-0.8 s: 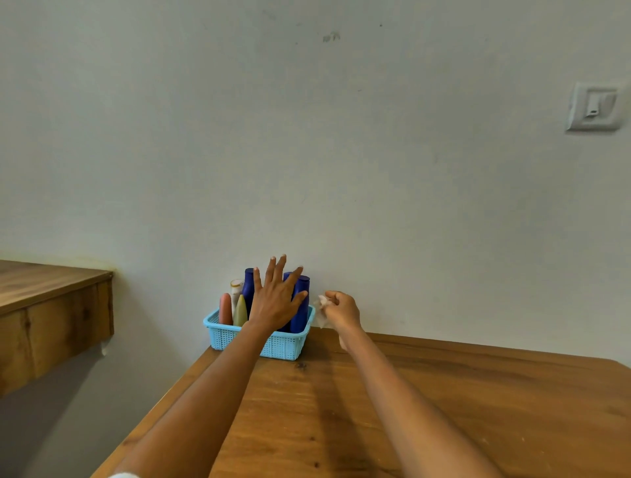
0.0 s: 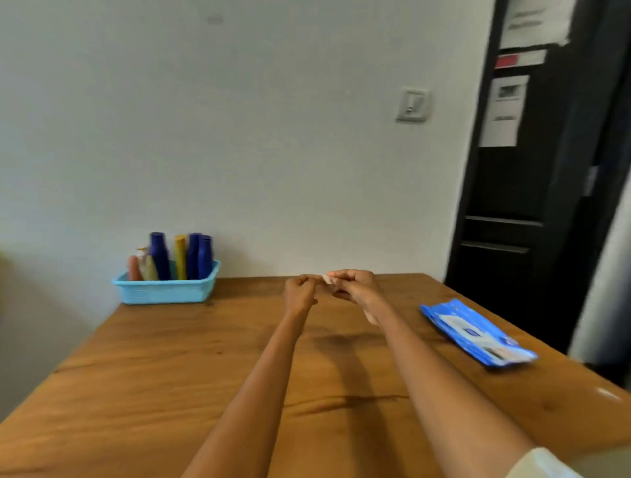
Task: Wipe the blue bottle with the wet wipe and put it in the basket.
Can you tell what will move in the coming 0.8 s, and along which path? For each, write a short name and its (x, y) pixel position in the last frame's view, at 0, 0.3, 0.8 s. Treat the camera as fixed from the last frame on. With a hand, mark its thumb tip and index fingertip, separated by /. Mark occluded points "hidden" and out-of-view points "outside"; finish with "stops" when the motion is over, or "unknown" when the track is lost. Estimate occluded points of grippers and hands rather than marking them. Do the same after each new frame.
crumpled white wet wipe: (327, 280) (461, 307) (530, 387)
left hand: (314, 281)/(322, 282) (440, 291)/(451, 309) (514, 348)/(513, 364)
right hand: (330, 282)/(328, 278) (466, 310)/(462, 303) (530, 373)/(532, 374)

